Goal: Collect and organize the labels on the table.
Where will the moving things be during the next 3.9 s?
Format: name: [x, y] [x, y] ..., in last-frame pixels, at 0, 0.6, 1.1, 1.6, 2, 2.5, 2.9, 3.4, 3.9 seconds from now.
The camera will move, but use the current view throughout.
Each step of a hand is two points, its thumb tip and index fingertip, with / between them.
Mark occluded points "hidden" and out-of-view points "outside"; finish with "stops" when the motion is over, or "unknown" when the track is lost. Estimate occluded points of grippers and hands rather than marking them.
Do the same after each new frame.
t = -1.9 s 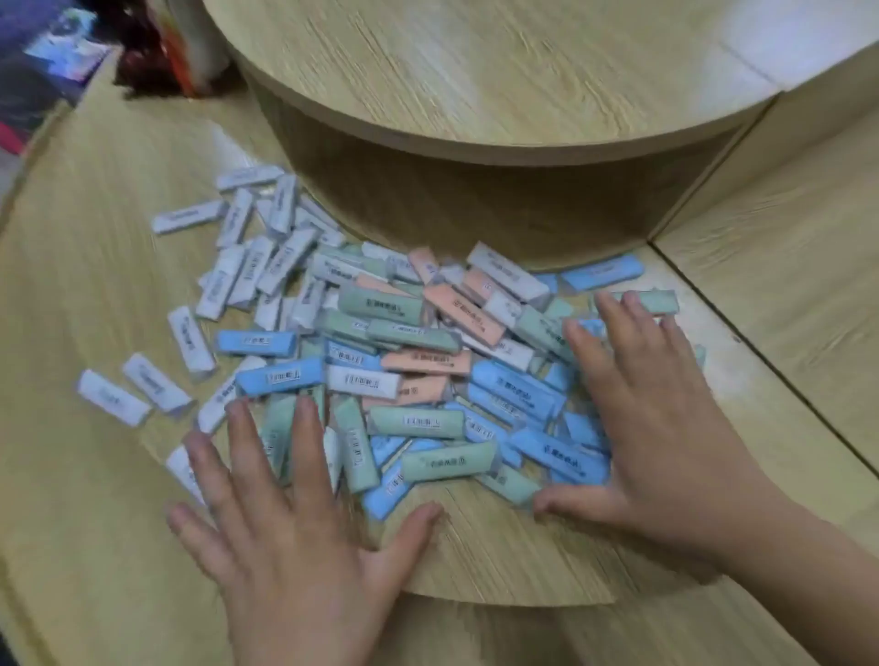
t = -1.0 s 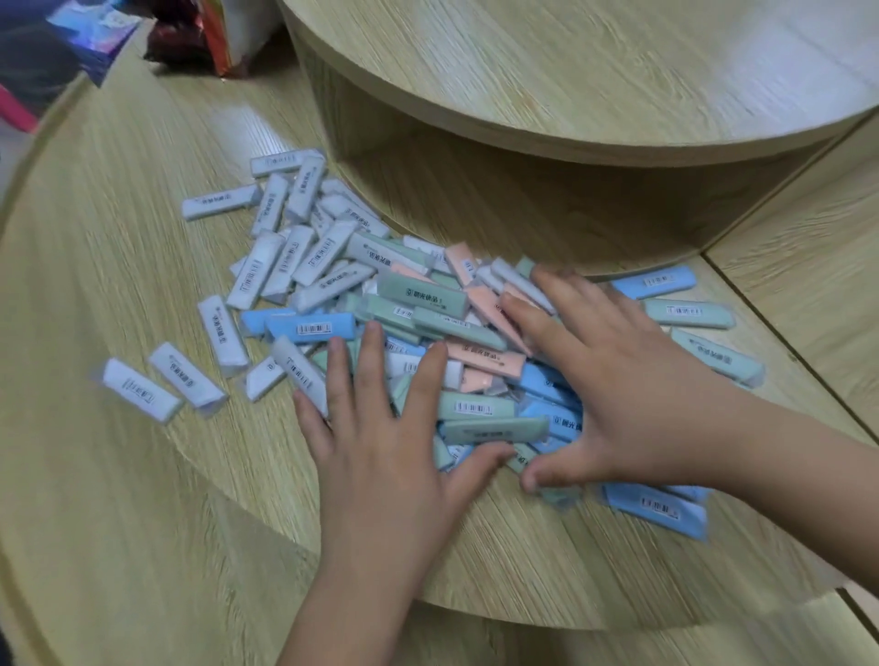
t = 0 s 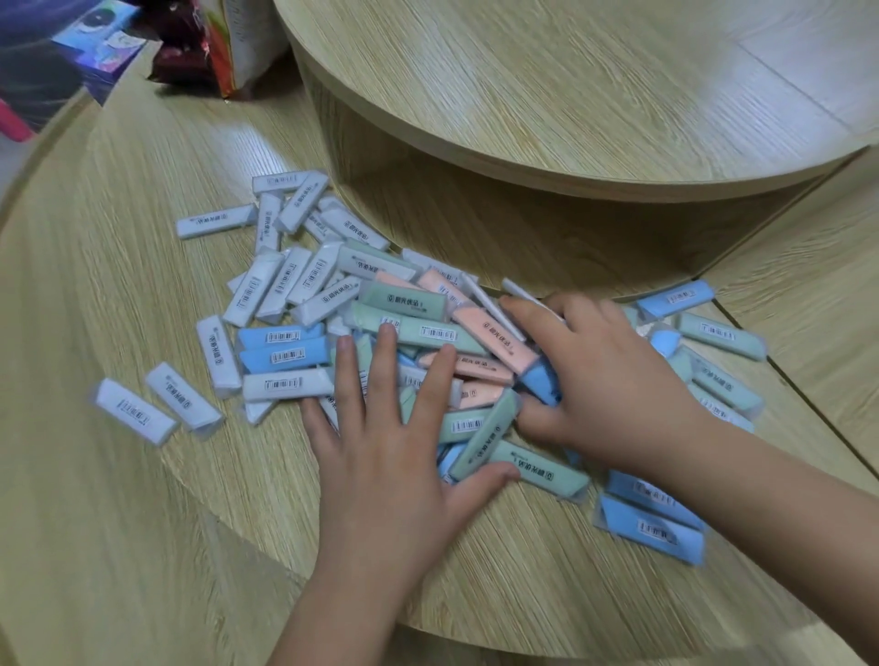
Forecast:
bunch of pastel labels: [540, 357] [527, 351] [541, 313] [493, 294] [490, 284] [483, 264] [504, 276] [445, 271] [319, 238]
left hand: [512, 461]/[443, 352] [504, 443]/[440, 351] [532, 458]/[415, 334] [504, 288]/[510, 271] [588, 320]/[529, 252] [547, 256]/[550, 250] [555, 260]/[566, 262] [484, 260]/[486, 269] [368, 242]/[376, 272]
right hand: [502, 400]/[504, 294] [492, 379]/[478, 280] [530, 349]/[500, 257] [459, 319]/[477, 223] [462, 312]/[484, 202] [459, 329]/[485, 228] [567, 286]/[523, 226] [639, 285]/[598, 243] [481, 601]/[447, 399]

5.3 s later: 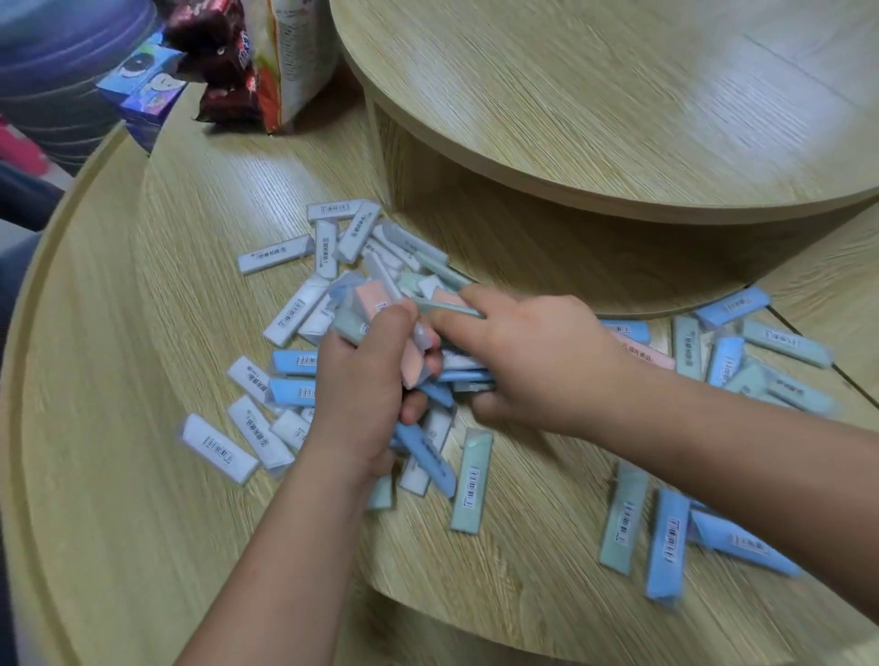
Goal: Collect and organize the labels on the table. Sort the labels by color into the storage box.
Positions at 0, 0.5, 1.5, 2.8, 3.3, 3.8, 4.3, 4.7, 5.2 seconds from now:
bunch of pastel labels: [378, 313] [375, 309] [747, 369] outside outside outside outside outside hidden
bunch of pastel labels: [460, 354] [474, 350] outside outside outside outside outside outside hidden
left hand: [412, 301]/[432, 335] [408, 283]/[432, 312] [808, 389]/[802, 427] outside outside outside outside outside outside
right hand: [470, 393]/[431, 318] [493, 386]/[447, 327] outside outside outside outside outside outside outside

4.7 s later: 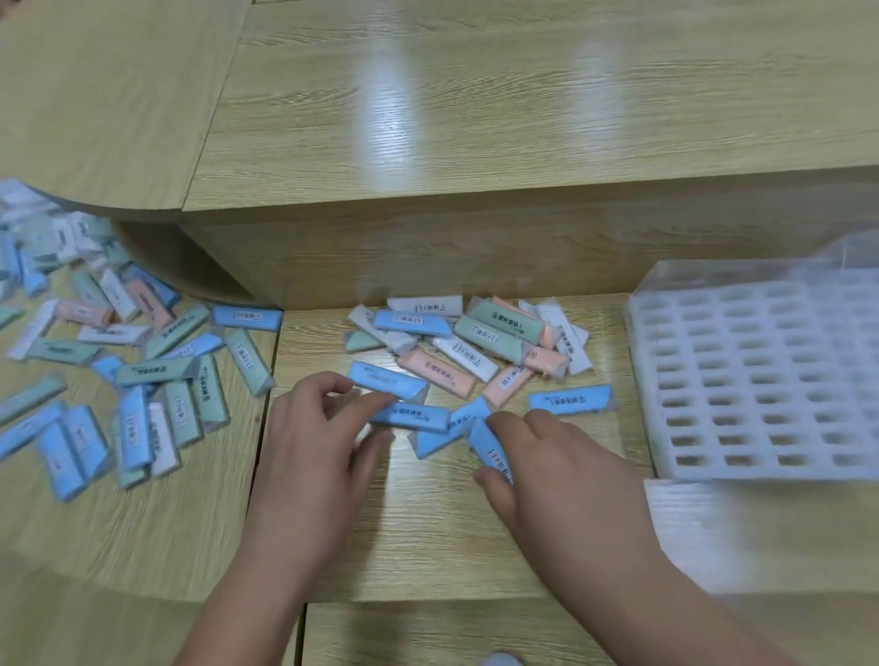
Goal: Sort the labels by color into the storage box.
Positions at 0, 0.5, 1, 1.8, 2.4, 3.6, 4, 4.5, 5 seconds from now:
blue label: [411, 416] [570, 393] outside outside [874, 264] [845, 276] stops
blue label: [490, 450] [869, 467] outside outside [866, 259] [844, 262] stops
blue label: [452, 427] [452, 427] [452, 427] [452, 427] [452, 427] [452, 427] [451, 424] [636, 339] outside
blue label: [569, 400] [569, 400] [569, 400] [569, 400] [569, 400] [569, 400] [558, 410] [810, 328] outside
left hand: [384, 444]/[386, 401] [568, 428]/[561, 400] outside outside [865, 262]/[850, 274] [626, 374]/[608, 346] [448, 461]/[434, 426] [628, 357]/[647, 308] outside
right hand: [475, 506]/[496, 467] [819, 469]/[838, 439] outside outside outside/[868, 250] [759, 347]/[719, 323] [608, 440]/[610, 402] [848, 332]/[842, 294] outside

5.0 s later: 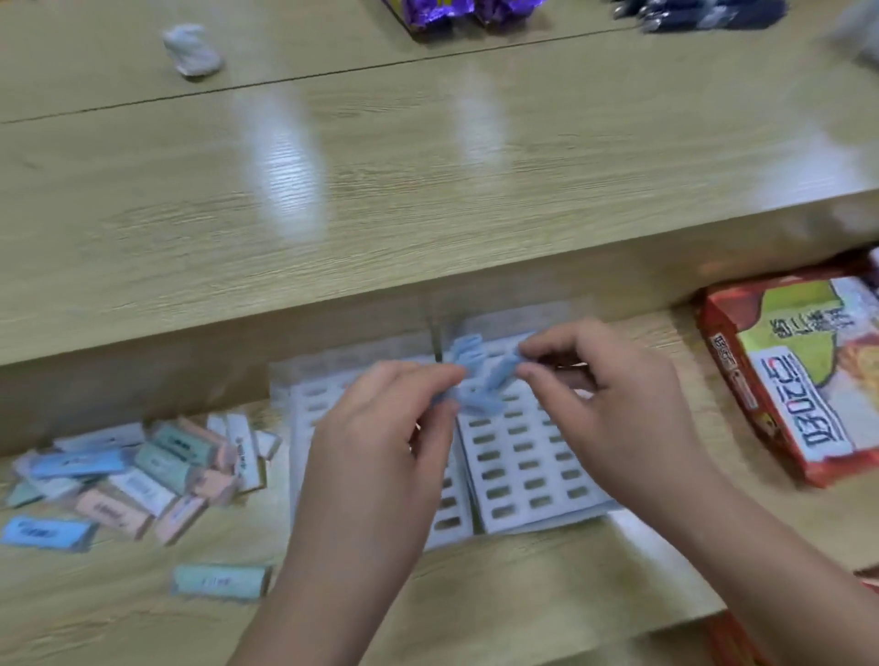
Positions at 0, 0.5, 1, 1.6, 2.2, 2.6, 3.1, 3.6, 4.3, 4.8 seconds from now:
blue label: [470, 397] [474, 387] [480, 383] stops
blue label: [500, 372] [486, 363] [478, 369] stops
blue label: [48, 533] [48, 533] [48, 533] [48, 533] [72, 544] [56, 511] [268, 424] [334, 405] [481, 395] [486, 395]
green label: [220, 581] [220, 581] [220, 581] [202, 573] [142, 556] [313, 472] [405, 359] [453, 343] [588, 328] [577, 318]
left hand: [449, 406]/[464, 374] [450, 403]/[458, 402] [441, 424]/[458, 382] [23, 578]/[8, 523] [51, 565]/[65, 540] [97, 525]/[92, 521] [285, 425]/[290, 403] [340, 404]/[359, 398] [492, 407]/[482, 390] [474, 410]/[480, 396]
right hand: [517, 369]/[517, 351] [506, 357]/[504, 349] [523, 381]/[482, 352] [200, 629]/[211, 577] [124, 569]/[114, 548] [322, 445]/[303, 436] [414, 344]/[402, 329] [483, 332]/[468, 305] [617, 322]/[604, 305] [602, 307]/[587, 293]

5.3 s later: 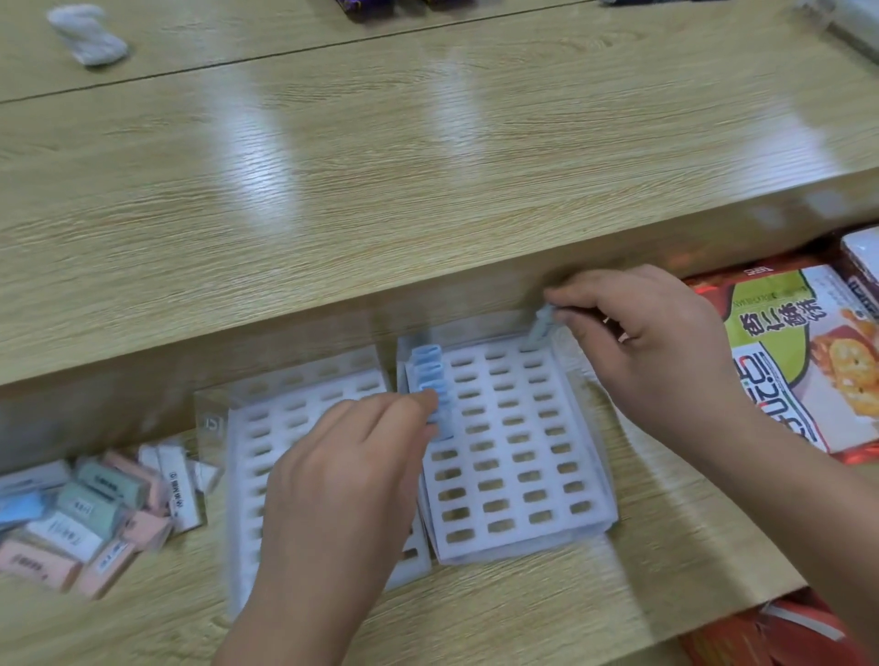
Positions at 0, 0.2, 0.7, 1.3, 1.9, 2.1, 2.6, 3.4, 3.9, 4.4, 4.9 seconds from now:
blue label: [21, 508] [21, 508] [21, 508] [21, 508] outside outside [140, 481] [404, 401] [454, 387] [466, 386] [447, 409]
green label: [113, 482] [113, 482] [113, 482] [113, 482] [72, 486] [60, 473] [347, 460] [556, 351] [599, 396] [564, 383] [572, 365]
left hand: [422, 429]/[425, 403] [421, 439]/[431, 414] [414, 455]/[416, 409] outside outside outside [53, 469]/[48, 430] [419, 421]/[428, 403] [472, 414]/[477, 406] [476, 404]/[484, 393] [453, 397]/[446, 371]
right hand: [566, 308]/[551, 295] [560, 324]/[543, 309] [550, 343]/[529, 306] [28, 563]/[54, 495] [50, 496]/[84, 473] [35, 477]/[60, 466] [348, 445]/[329, 375] [570, 340]/[567, 323] [586, 338]/[563, 286] [566, 406]/[552, 320] [607, 344]/[568, 309]

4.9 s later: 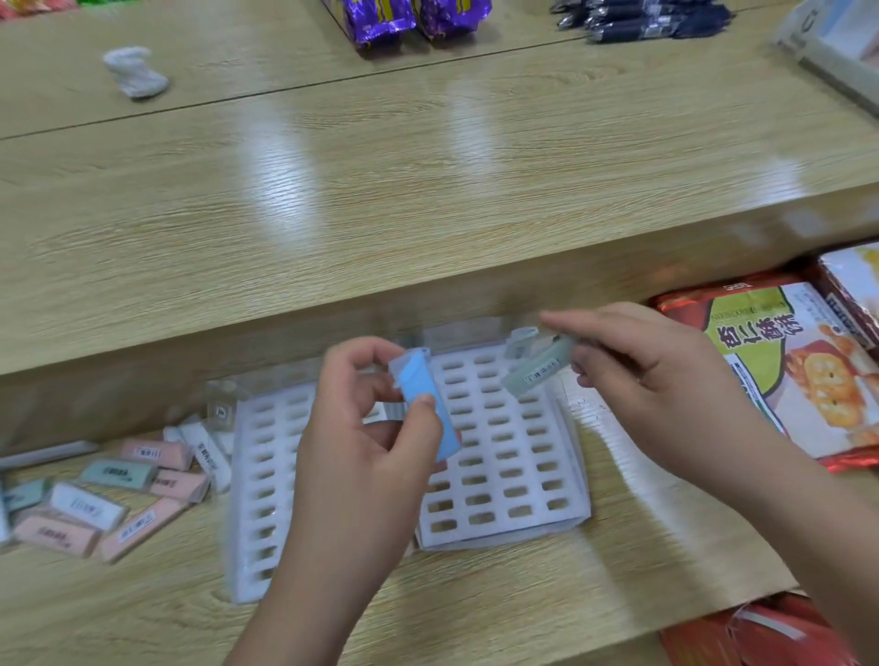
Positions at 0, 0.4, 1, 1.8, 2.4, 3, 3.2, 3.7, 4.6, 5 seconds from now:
blue label: [424, 401] [406, 409] [423, 426] [425, 441] [425, 441] [425, 441] [425, 441] hidden hidden hidden
green label: [538, 365] [522, 352] [521, 351] hidden hidden hidden [550, 352] stops
pink label: [55, 533] [55, 533] [55, 533] [55, 533] [55, 533] [49, 534] outside [176, 419] [338, 388] [346, 389]
pink label: [179, 485] [179, 485] [179, 485] [179, 485] [179, 485] [168, 504] [120, 492] [352, 366] [360, 377] [366, 377]
left hand: [430, 390]/[419, 364] [412, 414]/[416, 407] [416, 432]/[416, 421] [344, 468]/[331, 446] outside [46, 557]/[19, 549] outside [166, 430]/[138, 406] [315, 390]/[323, 396] [314, 393]/[336, 381]
right hand: [578, 350]/[541, 317] [547, 338]/[543, 327] [552, 353]/[529, 342] [425, 402]/[408, 368] [171, 561]/[178, 493] [118, 529]/[152, 464] [47, 503]/[117, 487] [348, 371]/[365, 349] [362, 360]/[356, 365] [401, 398]/[351, 373]

